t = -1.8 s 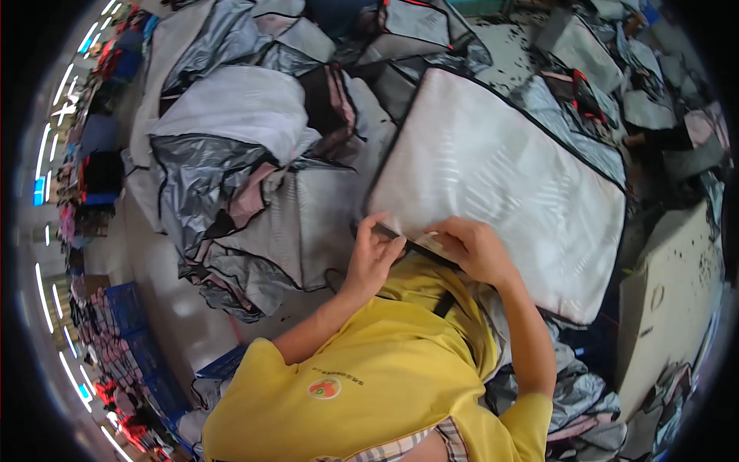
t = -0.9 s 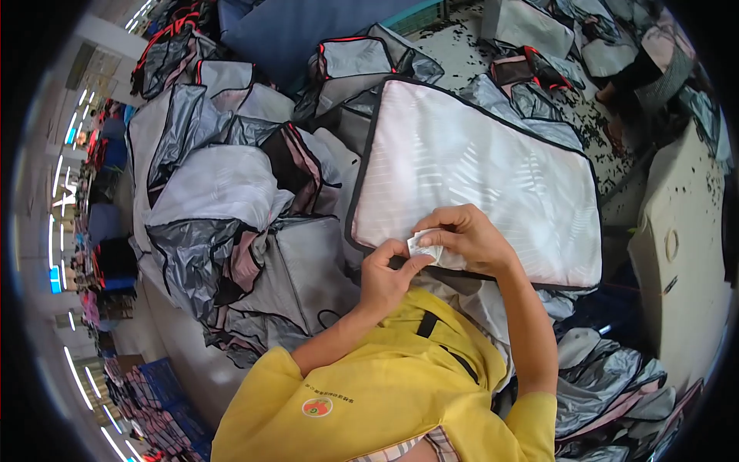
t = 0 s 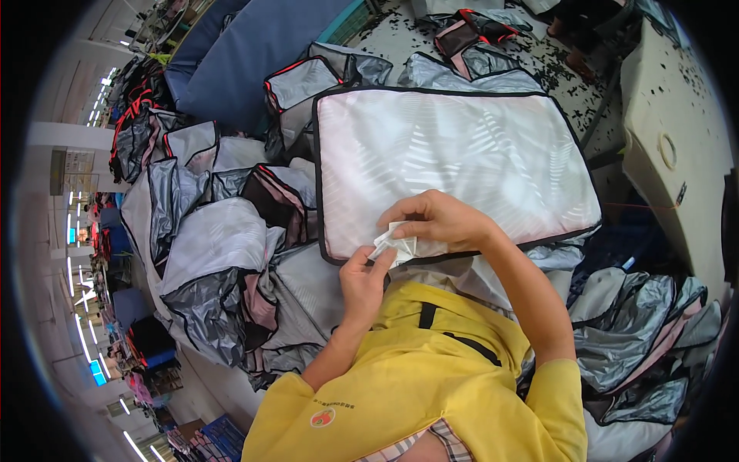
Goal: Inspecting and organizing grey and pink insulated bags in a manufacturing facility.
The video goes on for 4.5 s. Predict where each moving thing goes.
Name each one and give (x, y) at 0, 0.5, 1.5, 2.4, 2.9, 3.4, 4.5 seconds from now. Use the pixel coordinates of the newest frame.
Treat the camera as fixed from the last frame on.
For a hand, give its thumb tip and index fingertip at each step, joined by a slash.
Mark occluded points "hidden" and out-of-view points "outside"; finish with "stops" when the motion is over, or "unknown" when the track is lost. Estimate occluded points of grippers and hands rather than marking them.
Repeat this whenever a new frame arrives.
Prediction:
left hand: (390, 250)/(389, 251) (382, 257)/(382, 259) (386, 264)/(383, 265) (385, 272)/(384, 269) stops
right hand: (394, 237)/(389, 230) (394, 236)/(392, 232) (392, 239)/(398, 232) (391, 244)/(397, 237) (390, 247)/(397, 238) (390, 247)/(399, 237) (386, 222)/(397, 218)

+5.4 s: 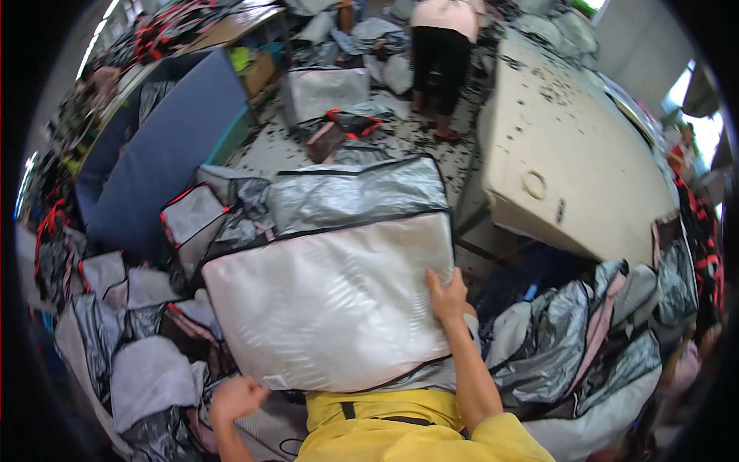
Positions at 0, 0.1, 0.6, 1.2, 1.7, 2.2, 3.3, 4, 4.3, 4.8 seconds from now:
grey and pink insulated bag with black trim: (335, 283) (340, 279) (363, 275) (337, 180) (360, 259) (350, 265) (326, 269) (352, 284) stops
left hand: (265, 393)/(254, 394) (250, 332)/(245, 330) (331, 239)/(325, 230) (255, 170)/(242, 171) (367, 311)/(352, 304) (360, 319)/(350, 311) (273, 280)/(273, 262) (307, 368)/(309, 359) (320, 371)/(319, 365) (322, 311)/(324, 299)
right hand: (429, 272)/(441, 270) (431, 278)/(443, 277) (442, 291)/(455, 290) (451, 223)/(460, 212) (422, 356)/(422, 338) unknown

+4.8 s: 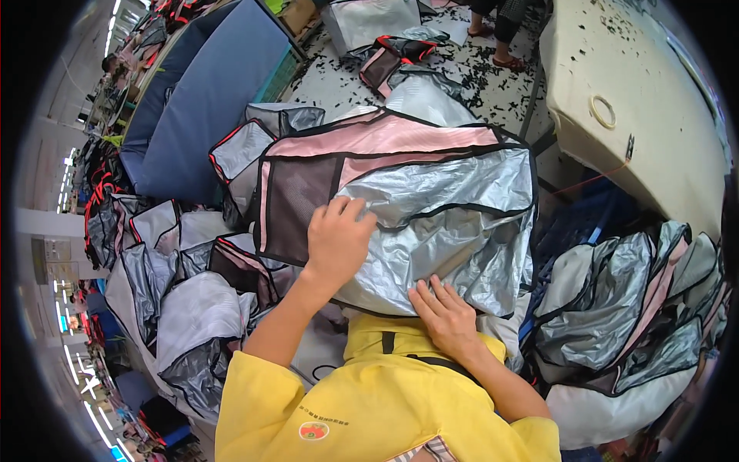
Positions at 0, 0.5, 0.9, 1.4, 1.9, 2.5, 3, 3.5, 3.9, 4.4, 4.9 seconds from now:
grey and pink insulated bag with black trim: (398, 208) (400, 209) (392, 207) (411, 210) (407, 212) (413, 210) (409, 209) (400, 219) (392, 216) (371, 208) (394, 210)
left hand: (369, 232)/(371, 219) (356, 253)/(354, 250) (353, 257)/(332, 217) (386, 226)/(380, 224) (414, 292)/(397, 293) (409, 315)/(399, 315) (408, 316)/(396, 317) (416, 314)/(404, 314) (429, 311)/(418, 309) (436, 311)/(427, 307) (261, 159)/(258, 160)
right hand: (429, 311)/(414, 291) (434, 316)/(422, 294) (433, 313)/(420, 292) (415, 316)/(415, 290) (515, 216)/(525, 206) (527, 236)/(530, 239) (527, 245)/(527, 256) (534, 243)/(531, 259) (544, 230)/(544, 239) (506, 160)/(521, 141) (496, 182)/(506, 174)

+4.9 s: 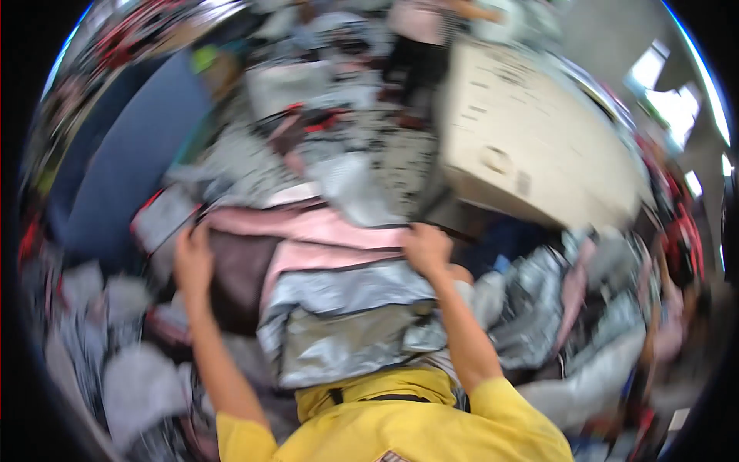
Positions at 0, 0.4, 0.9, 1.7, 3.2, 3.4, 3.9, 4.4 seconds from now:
grey and pink insulated bag with black trim: (323, 271) (376, 259) (325, 269) (319, 255) (302, 280) (300, 277) (343, 262) (348, 261)
black thread snips on a red string: (523, 185) (513, 181) (499, 176) (289, 277) (393, 251) (388, 257) (367, 276) (531, 183)
left hand: (201, 226)/(195, 226) (271, 265)/(265, 265) (277, 275)/(277, 275) (268, 274)/(275, 281) (230, 258)/(241, 267) (213, 206)/(221, 216) (315, 211)/(306, 199) (293, 256)/(293, 238)
right hand: (409, 236)/(417, 227) (511, 187)/(518, 183) (506, 186)/(500, 174) (299, 284)/(299, 270) (389, 255)/(395, 246) (385, 262)/(390, 253) (361, 282)/(372, 271) (528, 179)/(532, 183)

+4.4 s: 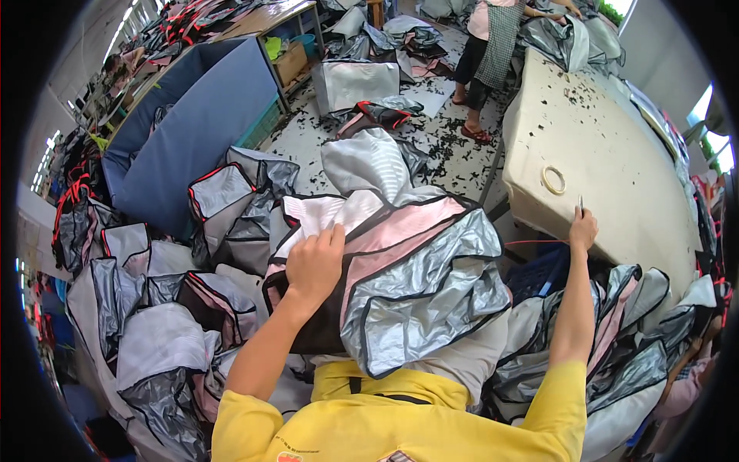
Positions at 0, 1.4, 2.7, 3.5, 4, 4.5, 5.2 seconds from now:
grey and pink insulated bag with black trim: (387, 260) (373, 263) (378, 261) (350, 263) (365, 273) (385, 274) (394, 280)
left hand: (334, 247)/(337, 229) (300, 318)/(293, 293) (340, 279)/(344, 275) (380, 329)/(380, 326) (354, 325)/(360, 321) (397, 285)/(403, 271) (350, 269)/(353, 255)
right hand: (579, 204)/(583, 208) (426, 317)/(452, 316) (426, 326)/(457, 296) (413, 222)/(427, 176) (450, 352)/(455, 339) (423, 367)/(424, 360) (391, 377)/(388, 372)

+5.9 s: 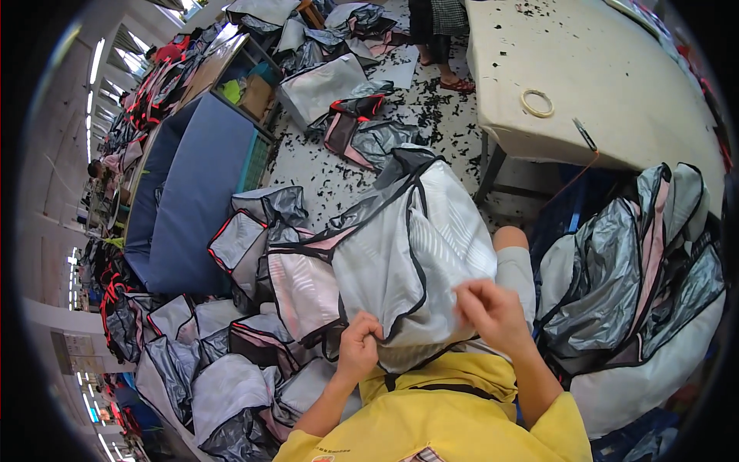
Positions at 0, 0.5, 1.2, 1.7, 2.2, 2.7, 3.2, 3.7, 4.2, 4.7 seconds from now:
grey and pink insulated bag with black trim: (387, 260) (381, 265) (367, 270) (369, 259) (376, 264) (329, 244) (354, 251) (357, 250) (363, 254) (368, 248)
left hand: (369, 335)/(378, 334) (393, 357)/(398, 359) (450, 344)/(452, 338) (460, 336)/(458, 333) (375, 284)/(369, 269) (327, 232)/(315, 216) (381, 334)/(378, 314) (393, 341)/(391, 322) (385, 352)/(393, 336) (386, 348)/(391, 331)
right hand: (460, 299)/(456, 300) (475, 266)/(480, 259) (423, 221)/(414, 202) (421, 239)/(424, 227) (413, 249)/(416, 232) (392, 210)/(384, 196) (438, 302)/(425, 286) (445, 312)/(431, 294) (440, 322)/(428, 303) (436, 425)/(419, 426)

